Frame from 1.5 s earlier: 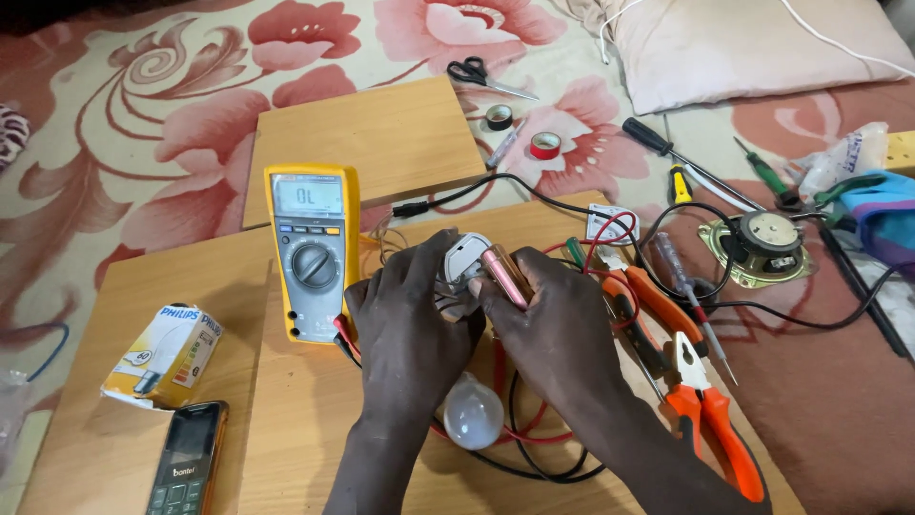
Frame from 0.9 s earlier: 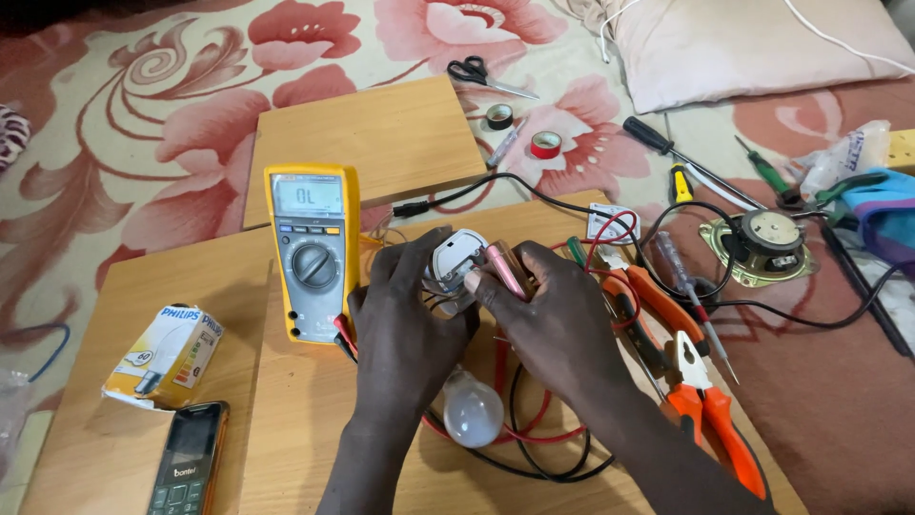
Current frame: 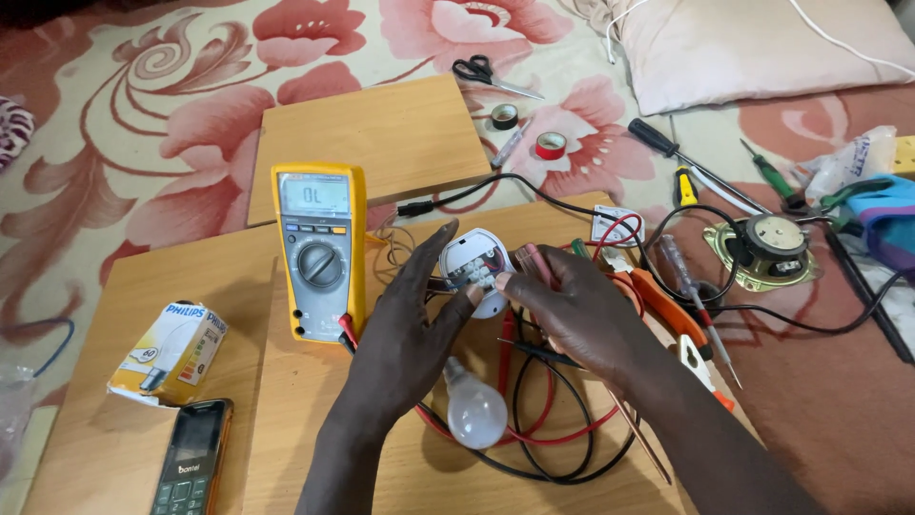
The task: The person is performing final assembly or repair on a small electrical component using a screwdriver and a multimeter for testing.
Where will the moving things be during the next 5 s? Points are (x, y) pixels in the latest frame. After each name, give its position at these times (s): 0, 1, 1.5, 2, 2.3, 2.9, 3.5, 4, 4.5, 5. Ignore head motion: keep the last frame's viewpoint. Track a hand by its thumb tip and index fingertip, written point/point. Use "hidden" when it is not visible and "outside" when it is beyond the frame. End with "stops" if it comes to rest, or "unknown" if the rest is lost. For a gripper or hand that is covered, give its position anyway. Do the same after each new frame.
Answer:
pink-handled screwdriver: (539, 267) (533, 270) (531, 270) (527, 266) (526, 267) (519, 272) (546, 259) (534, 265) stops
left hand: (479, 288)/(456, 225) (501, 303)/(455, 235) (475, 303)/(473, 238) (474, 304)/(461, 239) (472, 307)/(462, 240) (472, 312)/(463, 240) (473, 306)/(454, 239) (479, 299)/(461, 233) (473, 304)/(455, 232) (474, 306)/(457, 229)
right hand: (499, 276)/(546, 300) (497, 267)/(535, 302) (492, 283)/(531, 298) (497, 273)/(530, 295) (495, 273)/(535, 295) (489, 276)/(525, 293) (492, 277)/(526, 248) (489, 274)/(527, 242) (507, 300)/(484, 267) (491, 297)/(489, 246)

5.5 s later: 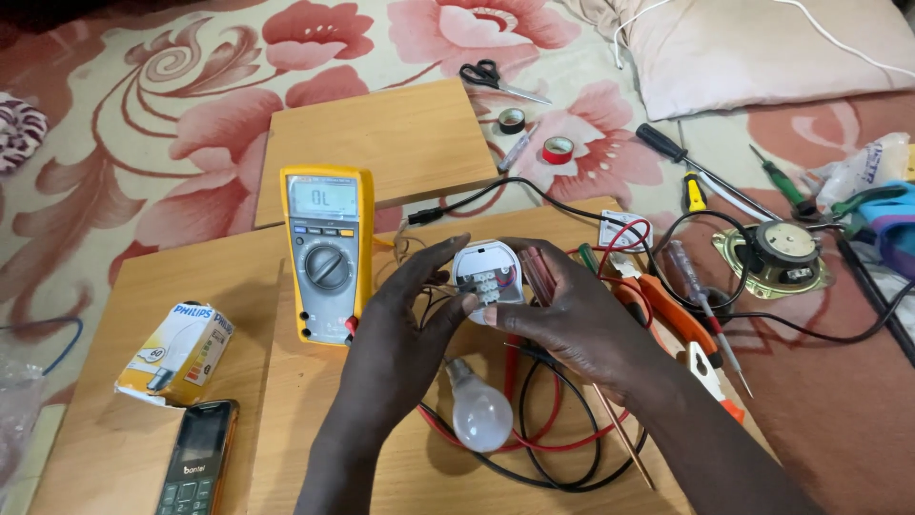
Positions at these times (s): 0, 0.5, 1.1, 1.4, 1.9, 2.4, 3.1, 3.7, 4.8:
white plastic sensor housing: (486, 275) (464, 275) (465, 269) (460, 267) (463, 268) (475, 270) (478, 270) (476, 271) (481, 284)
pink-handled screwdriver: (539, 276) (528, 279) (529, 273) (527, 275) (519, 283) (597, 425) (598, 435) (601, 437) (617, 430)
left hand: (475, 298)/(466, 237) (456, 304)/(451, 295) (439, 292)/(446, 280) (462, 293)/(448, 298) (461, 298)/(447, 302) (472, 293)/(461, 289) (462, 288)/(460, 287) (465, 292)/(463, 286) (468, 309)/(452, 257)
right hand: (480, 314)/(486, 257) (485, 305)/(489, 287) (485, 294)/(475, 269) (478, 294)/(468, 275) (469, 316)/(474, 255) (485, 299)/(485, 223) (479, 310)/(486, 230) (480, 306)/(487, 244) (475, 319)/(472, 244)

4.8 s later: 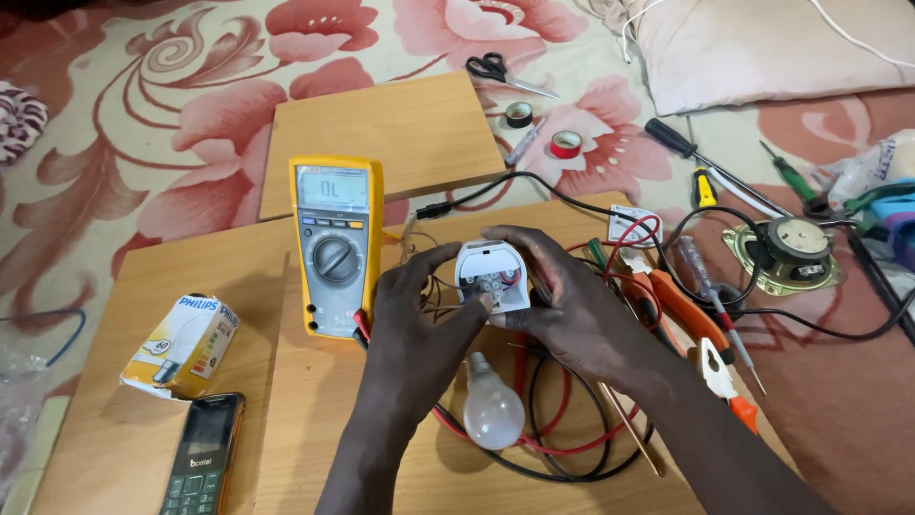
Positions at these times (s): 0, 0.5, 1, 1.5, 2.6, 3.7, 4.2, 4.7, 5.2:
white plastic sensor housing: (492, 278) (483, 275) (484, 274) (484, 276) (483, 270) (474, 266) stops
pink-handled screwdriver: (629, 425) (615, 423) (613, 421) (613, 421) (614, 411) (709, 217) (706, 216) (710, 222) (699, 212)
left hand: (479, 302)/(462, 249) (493, 294)/(470, 235) (480, 295)/(468, 233) (457, 280)/(459, 232) (486, 282)/(474, 238) (477, 278)/(459, 231) stops
right hand: (485, 313)/(482, 237) (505, 301)/(484, 237) (500, 283)/(488, 270) (501, 281)/(491, 276) (519, 278)/(499, 281) (701, 214)/(833, 141) (689, 213)/(812, 140) (666, 217)/(781, 170) (673, 219)/(773, 148)

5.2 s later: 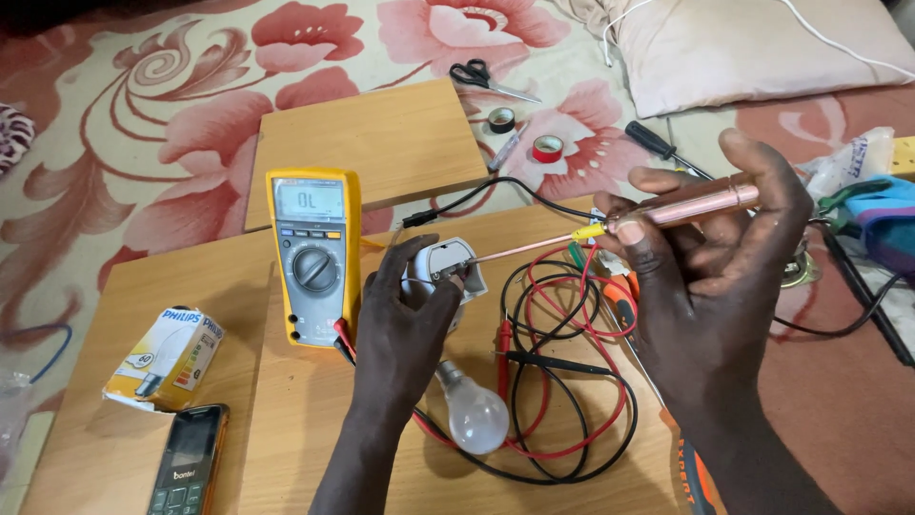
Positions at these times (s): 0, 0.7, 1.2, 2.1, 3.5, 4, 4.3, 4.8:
pink-handled screwdriver: (658, 216) (659, 223) (651, 219) (663, 242) (649, 230) (687, 199) (629, 221) (563, 260)
right hand: (635, 223)/(723, 154) (614, 215)/(714, 183) (620, 233)/(728, 142) (630, 237)/(762, 171) (622, 225)/(732, 167) (679, 204)/(670, 173) (621, 245)/(611, 241) (578, 292)/(585, 267)

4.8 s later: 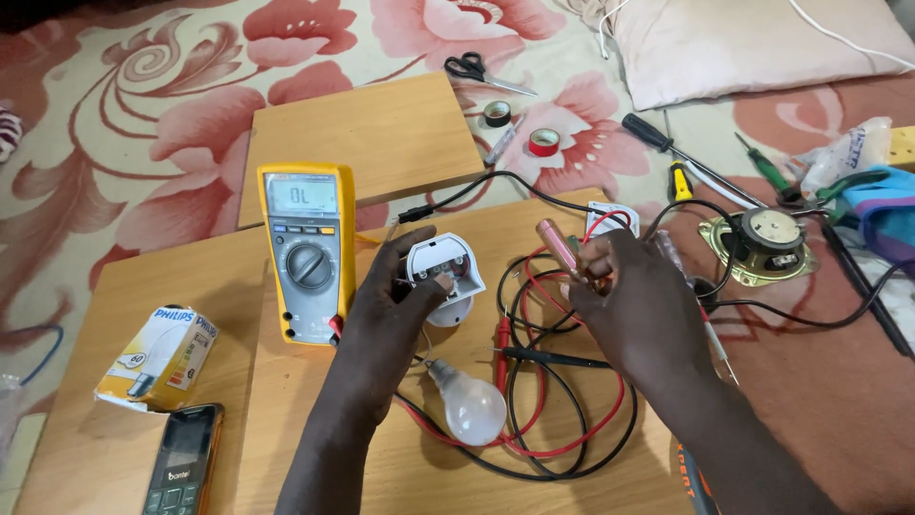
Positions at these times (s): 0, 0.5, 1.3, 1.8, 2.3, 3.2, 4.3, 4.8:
white plastic sensor housing: (446, 273) (440, 271) (449, 265) (466, 274) stops
pink-handled screwdriver: (562, 253) (532, 243) (552, 267) stops
left hand: (442, 280)/(435, 233) (434, 279)/(432, 235) (433, 259)/(442, 248) (477, 314)/(454, 235) (467, 320)/(462, 243) (466, 324)/(449, 244) (482, 309)/(446, 243) (482, 309)/(444, 233)
right hand: (577, 285)/(585, 260) (515, 287)/(515, 263) (461, 318)/(469, 259) (474, 324)/(471, 256) (485, 298)/(482, 243) (480, 299)/(482, 248) (491, 304)/(477, 252) (496, 301)/(476, 253)

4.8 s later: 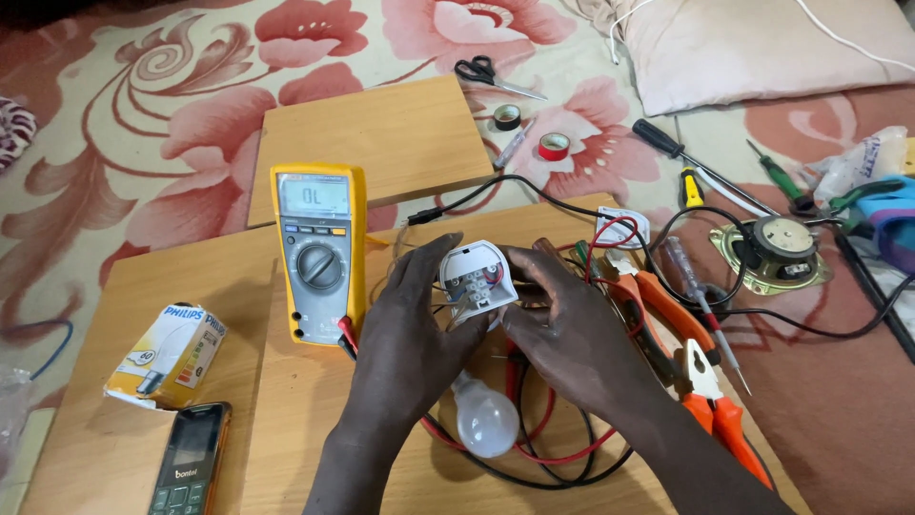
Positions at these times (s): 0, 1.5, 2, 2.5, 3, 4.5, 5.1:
white plastic sensor housing: (478, 280) (522, 279) (572, 272) (597, 269) (627, 274) stops
left hand: (492, 314)/(455, 237) (525, 308)/(525, 239) (585, 301)/(574, 226) (607, 298)/(606, 228) (633, 309)/(641, 236) (630, 314)/(641, 225) (628, 311)/(640, 226)
right hand: (506, 307)/(487, 257) (550, 323)/(544, 248) (650, 293)/(630, 244) (726, 282)/(707, 242) (883, 278)/(885, 240) outside outside

